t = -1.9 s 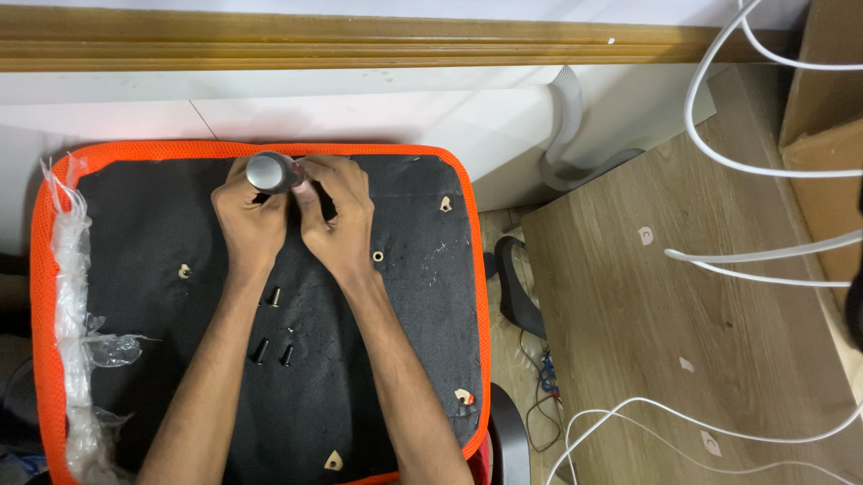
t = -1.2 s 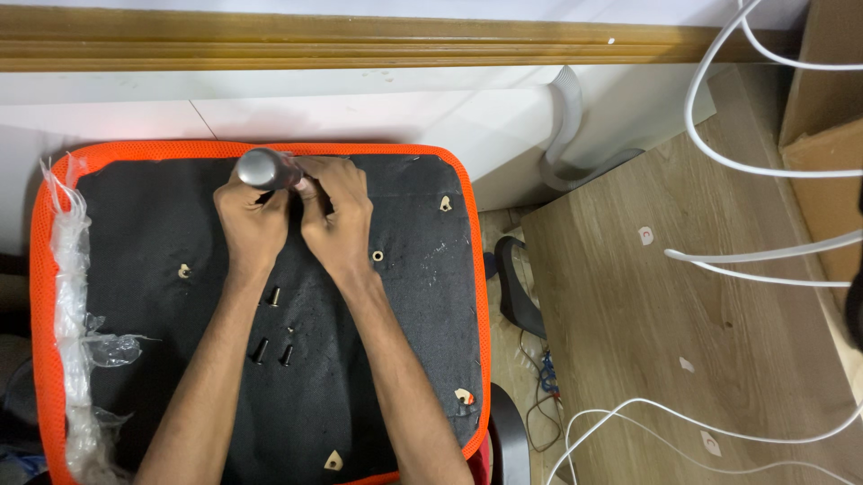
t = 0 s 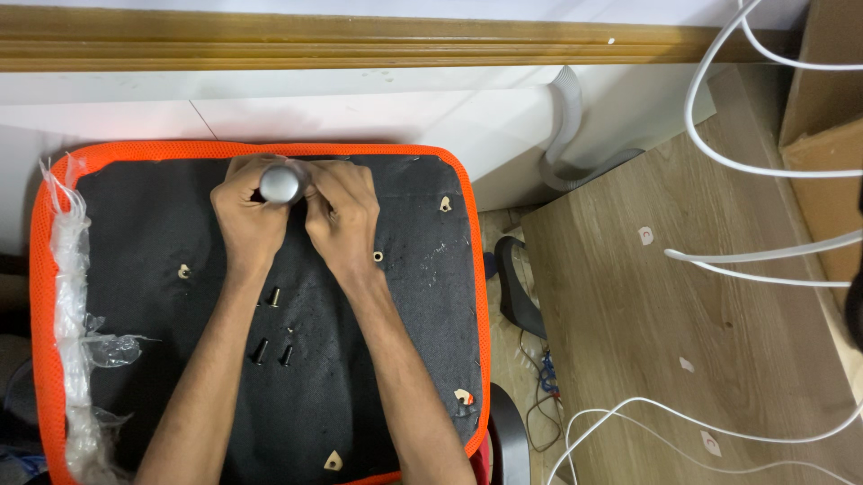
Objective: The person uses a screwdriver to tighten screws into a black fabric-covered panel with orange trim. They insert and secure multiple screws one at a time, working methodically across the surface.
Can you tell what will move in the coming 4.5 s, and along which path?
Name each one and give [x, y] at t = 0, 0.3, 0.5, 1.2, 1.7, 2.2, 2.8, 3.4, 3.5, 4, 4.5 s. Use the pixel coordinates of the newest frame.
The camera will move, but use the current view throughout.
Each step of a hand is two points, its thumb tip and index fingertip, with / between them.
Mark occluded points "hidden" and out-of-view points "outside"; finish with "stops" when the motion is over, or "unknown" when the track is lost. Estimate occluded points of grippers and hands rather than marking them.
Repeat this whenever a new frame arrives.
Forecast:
red and black screwdriver: [285, 182] [291, 167] [286, 171] [280, 172] [417, 200] [434, 225] [423, 217] [405, 215] [405, 215] [452, 253] [450, 264]
silver-headed screw: [274, 296] [274, 296] [274, 296] [274, 296] [274, 296] [271, 297] [268, 299] [255, 287] [266, 298] [321, 286] [313, 277]
black screw: hidden hidden hidden hidden [292, 172] [259, 241] [216, 328] stops
left hand: [292, 176]/[292, 165] [289, 179]/[301, 171] [287, 176]/[295, 169] [302, 179]/[303, 170] [304, 175]/[296, 162] [310, 258]/[307, 244] [265, 314]/[260, 292] [253, 298]/[250, 281] [267, 305]/[269, 290] [314, 294]/[317, 279] [308, 281]/[313, 268]
right hand: [309, 179]/[300, 167] [321, 180]/[308, 155] [298, 186]/[300, 161] [323, 185]/[308, 138] [374, 190]/[381, 170] [386, 237]/[399, 219] [387, 241]/[395, 227] [379, 256]/[388, 238] [383, 254]/[392, 238] [407, 245]/[417, 242] [406, 250]/[419, 244]

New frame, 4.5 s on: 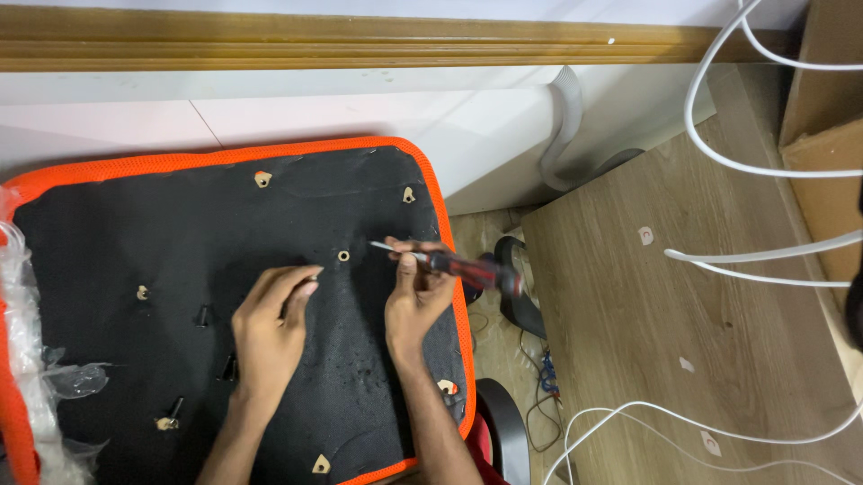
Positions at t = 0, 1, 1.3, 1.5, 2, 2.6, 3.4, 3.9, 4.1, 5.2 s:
red and black screwdriver: [452, 265] [409, 262] [408, 256] [409, 256] [412, 266] [354, 279] [263, 274] [284, 273] [289, 284] [277, 267]
silver-headed screw: [313, 278] [308, 254] [305, 252] [304, 254] [309, 254] [303, 255] hidden hidden hidden hidden
left hand: [308, 282]/[313, 268] [307, 261]/[304, 247] [295, 261]/[302, 241] [297, 261]/[293, 235] [301, 266]/[304, 237] [297, 264]/[296, 245] [285, 277]/[283, 258] [296, 257]/[293, 246] [300, 260]/[298, 248] [291, 259]/[293, 245]
right hand: [407, 251]/[421, 245] [361, 249]/[374, 236] [357, 248]/[371, 233] [361, 249]/[377, 234] [361, 255]/[378, 241] [322, 268]/[322, 260] [285, 260]/[290, 251] [299, 258]/[299, 250] [304, 261]/[287, 255] [295, 261]/[291, 253]

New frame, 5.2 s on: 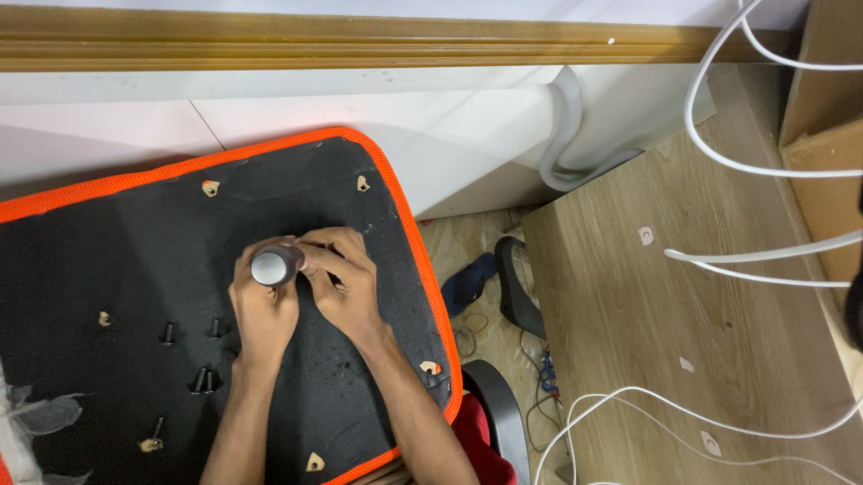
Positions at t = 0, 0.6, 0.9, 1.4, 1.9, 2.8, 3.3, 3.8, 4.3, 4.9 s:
red and black screwdriver: [276, 265] [286, 274] [292, 262] [303, 274] [270, 280] [272, 285] [283, 279] [283, 287] [302, 284] [266, 263]
left hand: [291, 258]/[293, 244] [299, 257]/[301, 247] [288, 259]/[300, 248] [305, 261]/[295, 248] [294, 260]/[294, 253] [301, 264]/[295, 253] [298, 260]/[297, 251] [302, 260]/[300, 254] [310, 264]/[302, 250] [288, 264]/[291, 250]
right hand: [295, 260]/[291, 252] [298, 259]/[303, 249] [301, 258]/[298, 251] [300, 259]/[309, 253] [296, 263]/[294, 253] [293, 265]/[299, 253] [300, 262]/[294, 255] [299, 266]/[304, 252] [302, 263]/[306, 258] [301, 258]/[294, 247]

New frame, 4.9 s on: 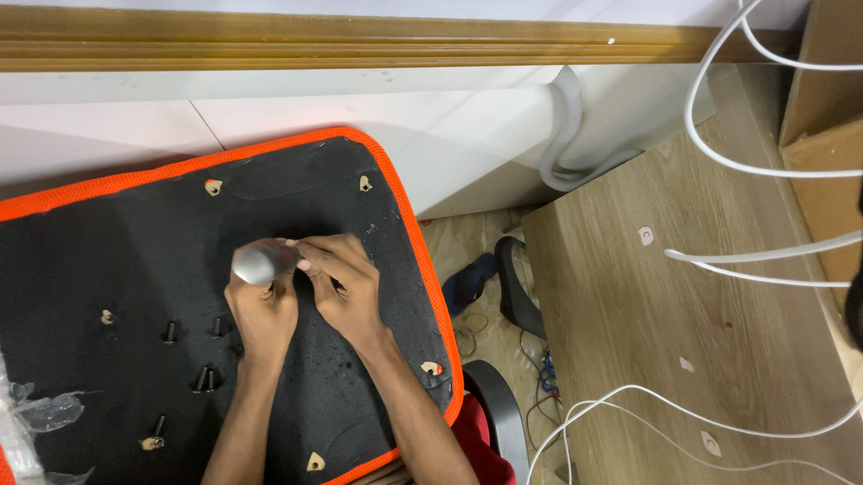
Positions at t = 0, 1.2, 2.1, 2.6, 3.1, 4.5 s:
red and black screwdriver: [266, 263] [244, 284] [243, 286] [261, 272] [259, 283] [240, 292]
black seat panel with orange trim: [198, 335] [186, 344] [164, 359] stops
left hand: [288, 264]/[291, 250] [278, 265]/[279, 238] [254, 265]/[256, 254] [258, 270]/[254, 257] [252, 268]/[252, 259] [251, 268]/[253, 259]
right hand: [300, 258]/[294, 247] [287, 264]/[279, 254] [267, 269]/[259, 258] [267, 263]/[271, 257] [270, 271]/[254, 260] [263, 265]/[257, 265]

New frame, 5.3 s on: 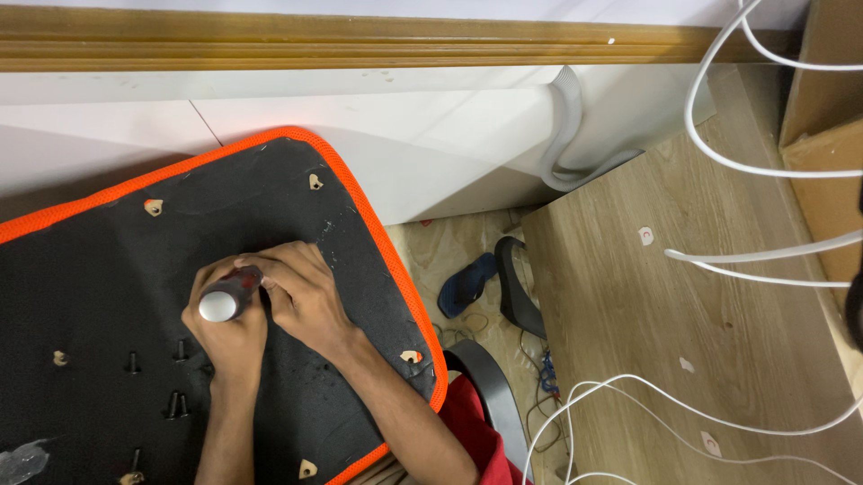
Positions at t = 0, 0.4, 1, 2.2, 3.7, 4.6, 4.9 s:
red and black screwdriver: [232, 294] [246, 296] [295, 252] [256, 285] [380, 292] [391, 290] [399, 286]
black seat panel with orange trim: [162, 360] [162, 360] [162, 360] [162, 360] [209, 329] stops
black screw: [181, 350] [181, 350] [181, 350] [181, 350] hidden hidden [250, 311]
left hand: [247, 271]/[245, 260] [258, 265]/[259, 255] [263, 268]/[260, 260] [261, 269]/[257, 260] [254, 305]/[237, 266] [262, 316]/[232, 299] [253, 318]/[245, 301]
right hand: [268, 272]/[248, 264] [268, 266]/[263, 263] [275, 259]/[269, 248] [273, 267]/[265, 259] [335, 259]/[346, 253] [343, 260]/[352, 253] [350, 255]/[359, 251]

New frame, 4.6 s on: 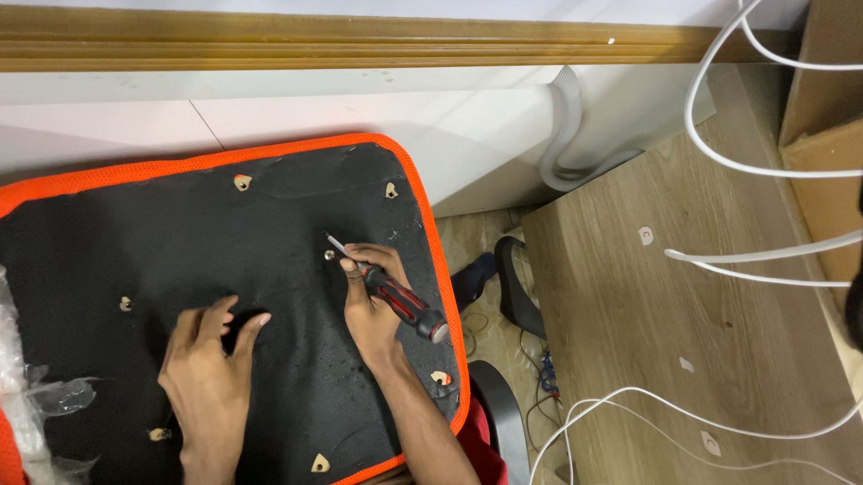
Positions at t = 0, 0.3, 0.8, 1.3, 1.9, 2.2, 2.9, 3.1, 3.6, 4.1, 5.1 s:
red and black screwdriver: [391, 292] [399, 288] [386, 306] [403, 314] [436, 332] [398, 323] [265, 303] [263, 307] [215, 279] [177, 297] [223, 297]
black seat panel with orange trim: [216, 329] [216, 329] [227, 324] [252, 318] [287, 318] [291, 317] [308, 321] [309, 321] [309, 321] [318, 321] [331, 322]
black screw: hidden [250, 314] [244, 288] [184, 269] [213, 269] [217, 263] [226, 267] [226, 267] hidden hidden hidden
left hand: [262, 319]/[233, 302] [253, 321]/[245, 303] [245, 294]/[233, 279] [179, 281]/[171, 265] [207, 271]/[211, 255] [208, 265]/[209, 250] [221, 272]/[223, 241] [221, 273]/[226, 243] [223, 280]/[226, 262] [247, 268]/[242, 257] [268, 265]/[271, 249]
right hand: [343, 262]/[352, 256] [350, 258]/[359, 253] [336, 274]/[345, 267] [358, 277]/[368, 273] [395, 289]/[406, 285] [354, 293]/[358, 287] [245, 284]/[244, 268] [239, 285]/[243, 270] [235, 266]/[233, 259] [232, 273]/[232, 265] [261, 264]/[262, 261]

